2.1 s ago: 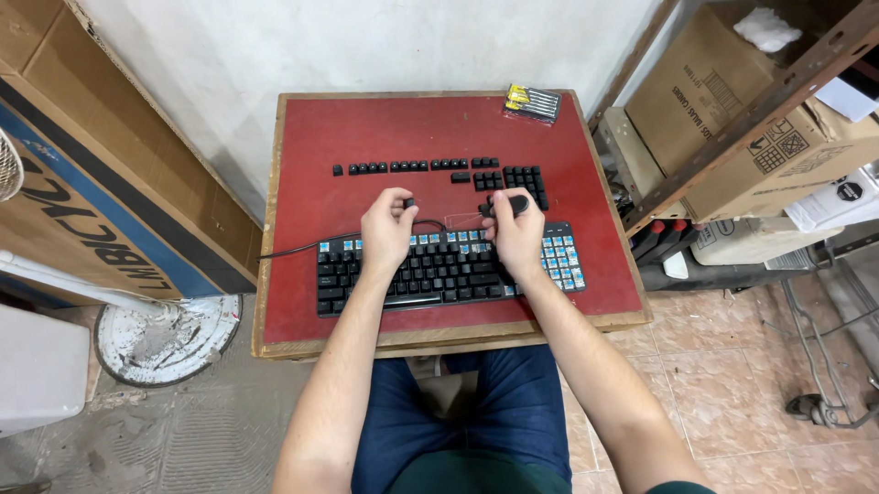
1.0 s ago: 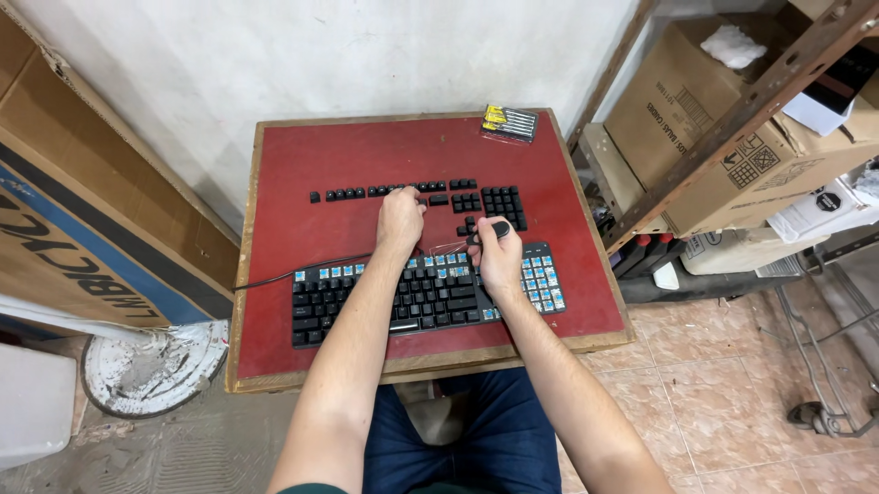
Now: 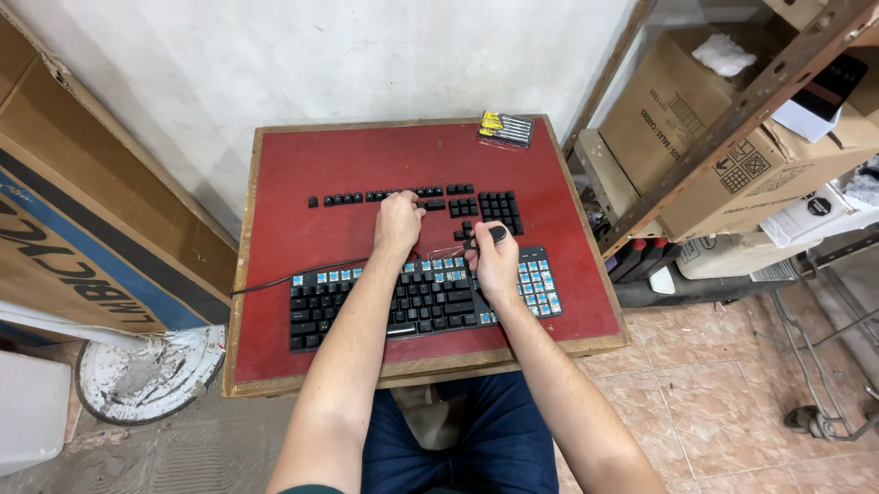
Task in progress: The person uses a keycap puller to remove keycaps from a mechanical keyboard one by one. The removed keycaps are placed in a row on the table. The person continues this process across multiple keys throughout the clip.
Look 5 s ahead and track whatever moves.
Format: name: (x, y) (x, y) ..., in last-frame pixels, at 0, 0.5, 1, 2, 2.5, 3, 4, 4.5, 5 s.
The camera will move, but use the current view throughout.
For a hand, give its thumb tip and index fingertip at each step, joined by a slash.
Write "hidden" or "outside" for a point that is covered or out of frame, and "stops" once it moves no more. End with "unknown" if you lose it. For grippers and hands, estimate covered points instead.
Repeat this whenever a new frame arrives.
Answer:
wire keycap puller: (472, 243) (473, 244) (484, 253) (463, 233) (456, 233) (458, 234) (487, 238) stops
medium black keycap: (457, 274) (457, 274) (457, 274) (439, 252) (417, 244) (412, 243) (403, 241) (433, 220) (438, 216)
left hand: (422, 214)/(417, 203) (418, 253)/(411, 253) (417, 251)/(410, 253) (434, 272)/(427, 236) (421, 254)/(416, 244) (419, 254)/(413, 238) (405, 251)/(407, 235) (435, 229)/(431, 218) (436, 223)/(434, 218)
right hand: (482, 227)/(473, 237) (485, 226)/(473, 237) (471, 243)/(472, 253) (454, 217)/(454, 224) (462, 217)/(455, 228) (468, 219)/(459, 224) (499, 224)/(491, 233) stops

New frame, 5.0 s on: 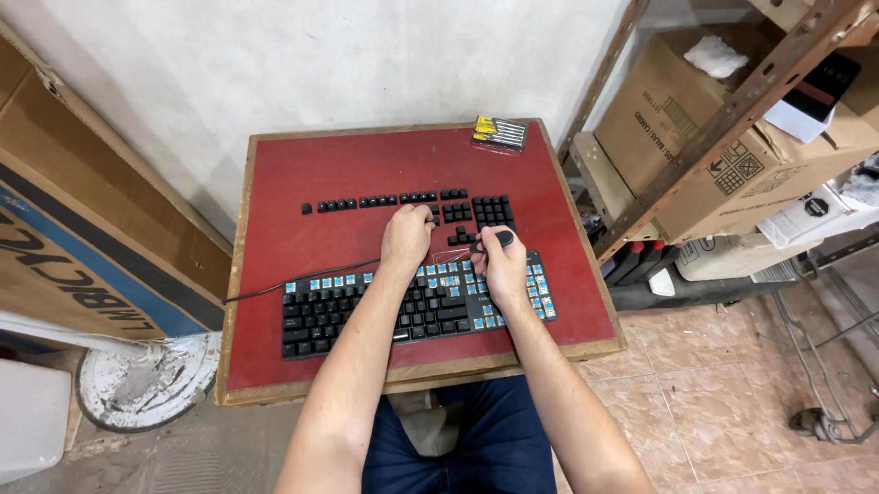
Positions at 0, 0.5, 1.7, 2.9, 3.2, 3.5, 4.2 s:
wire keycap puller: (479, 246) (478, 246) (446, 267) (452, 235) (467, 242) (477, 243) (475, 244)
small black keycap: (434, 281) (434, 281) hidden (417, 251) (403, 241) (407, 245) (418, 222)
left hand: (430, 226)/(428, 222) (432, 223)/(430, 219) (422, 256)/(415, 257) (426, 264)/(423, 245) (414, 249)/(410, 239) (415, 252)/(411, 242) (418, 229)/(414, 221)
right hand: (487, 232)/(480, 241) (487, 232)/(479, 240) (434, 261)/(437, 266) (456, 214)/(450, 227) (477, 222)/(469, 234) (490, 225)/(479, 236) (488, 228)/(478, 240)

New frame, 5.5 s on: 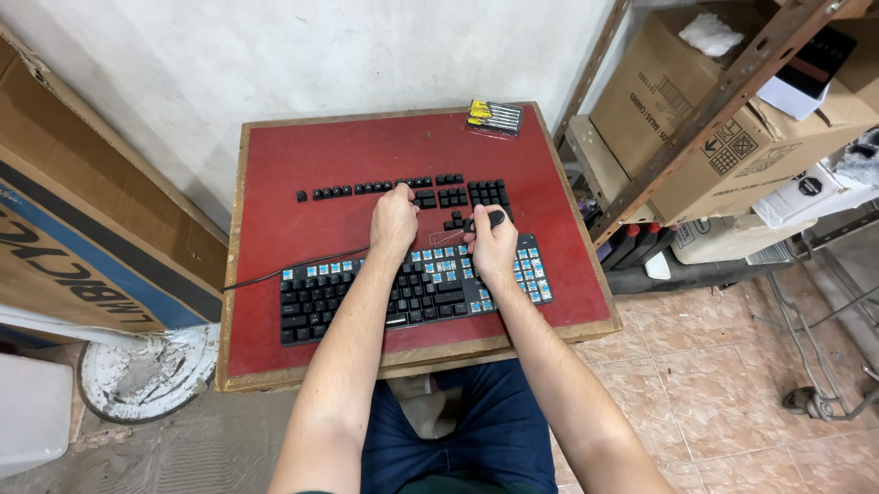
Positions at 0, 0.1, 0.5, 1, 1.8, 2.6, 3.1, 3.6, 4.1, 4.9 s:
wire keycap puller: (470, 228) (470, 227) (473, 226) (497, 248) (469, 262) (485, 222) (450, 229) (446, 232) (478, 225) (480, 224)
wide black Enter keycap: (445, 277) (445, 277) (445, 277) (445, 277) (445, 277) (457, 244) (423, 242) (390, 223) (409, 225) (427, 212)
left hand: (414, 209)/(412, 202) (415, 209)/(413, 202) (414, 239)/(406, 238) (415, 241)/(408, 244) (413, 242)/(406, 245) (417, 242)/(410, 240) (426, 257)/(425, 239) (403, 231)/(401, 226) (409, 234)/(406, 222) (425, 220)/(421, 215)
right hand: (481, 209)/(472, 222) (481, 208)/(472, 222) (485, 207)/(474, 220) (486, 230)/(480, 247) (455, 246)/(455, 259) (476, 206)/(475, 223) (449, 216)/(443, 225) (453, 225)/(452, 226) (487, 216)/(485, 222) (490, 215)/(487, 221)

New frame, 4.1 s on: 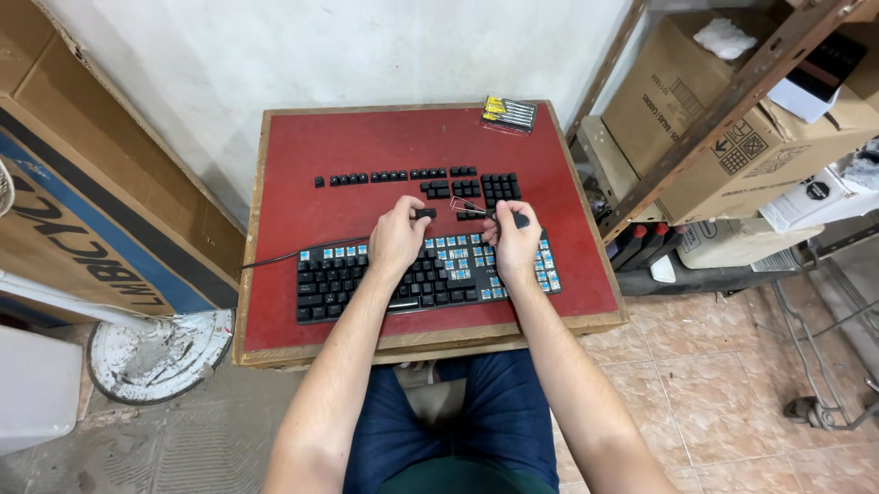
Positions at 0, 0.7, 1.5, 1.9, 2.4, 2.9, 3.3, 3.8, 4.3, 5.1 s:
wire keycap puller: (493, 214) (494, 213) (493, 213) (492, 213) (492, 214) (492, 215) (495, 224) (514, 244) (486, 252) (494, 255)
wide black Enter keycap: (424, 213) (442, 202) stops
left hand: (425, 221)/(422, 209) (439, 210)/(436, 205) (439, 208)/(437, 204) (438, 208)/(435, 202) (439, 207)/(433, 202) (439, 207)/(433, 202) (430, 222)/(420, 222) (427, 230)/(419, 233) stops
right hand: (502, 205)/(500, 211) (505, 204)/(502, 211) (504, 206)/(501, 212) (504, 206)/(500, 212) (503, 205)/(499, 212) (503, 206)/(499, 212) (505, 206)/(496, 218) (512, 221)/(503, 243) (473, 234)/(475, 254) (483, 237)/(486, 255)

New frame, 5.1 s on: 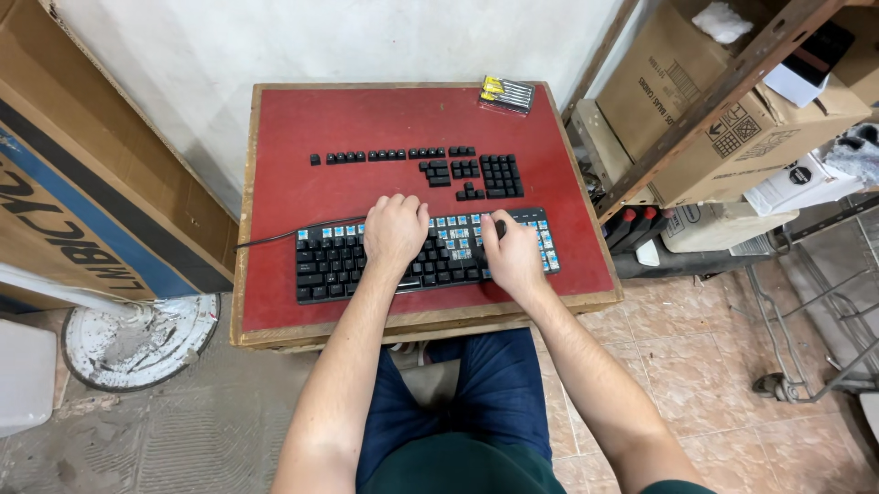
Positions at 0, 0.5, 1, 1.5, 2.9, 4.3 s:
wire keycap puller: (496, 236) (475, 240) (500, 235) (476, 239) (452, 258) (480, 209)
long black Shift keycap: (463, 263) (463, 263) (463, 263) (463, 263) hidden (420, 203)
left hand: (426, 211)/(416, 217) (426, 211)/(416, 216) (426, 211)/(417, 216) (426, 210)/(416, 216) (426, 211)/(415, 215) (424, 212)/(423, 200)
right hand: (485, 217)/(488, 236) (461, 222)/(464, 240) (490, 215)/(490, 236) (465, 224)/(466, 240) (446, 239)/(454, 252) (488, 189)/(484, 203)

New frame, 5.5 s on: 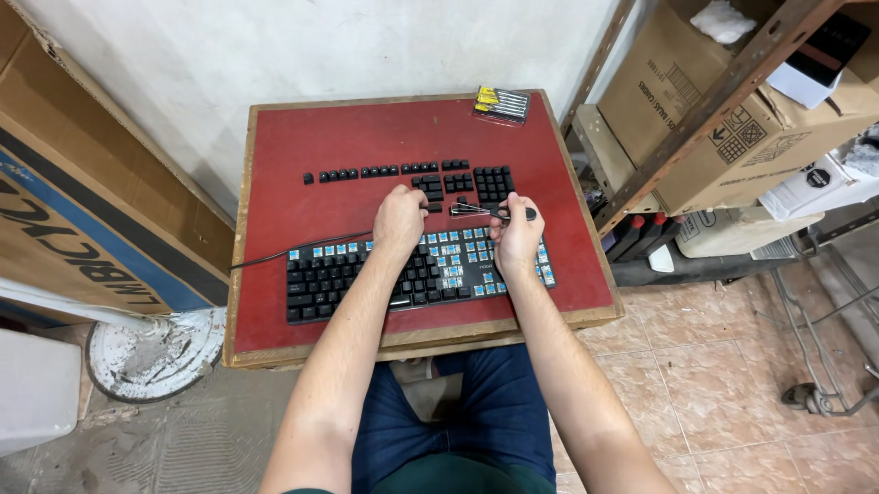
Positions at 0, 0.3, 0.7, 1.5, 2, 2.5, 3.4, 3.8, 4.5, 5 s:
wire keycap puller: (497, 213) (496, 212) (495, 212) (505, 226) (513, 234) (509, 238) (481, 284) stops
left hand: (424, 213)/(423, 208) (426, 209)/(426, 207) (425, 212)/(423, 205) (387, 248)/(374, 244) (390, 254)/(377, 248) (441, 260)/(427, 242) (435, 258)/(425, 248) stops
right hand: (513, 197)/(505, 207) (513, 197)/(504, 207) (511, 198)/(503, 208) (491, 253)/(496, 244) (497, 263)/(504, 253) (513, 250)/(517, 233) (481, 298)/(480, 294) (488, 300)/(482, 292) (473, 296)/(469, 295) (474, 291)/(471, 288)

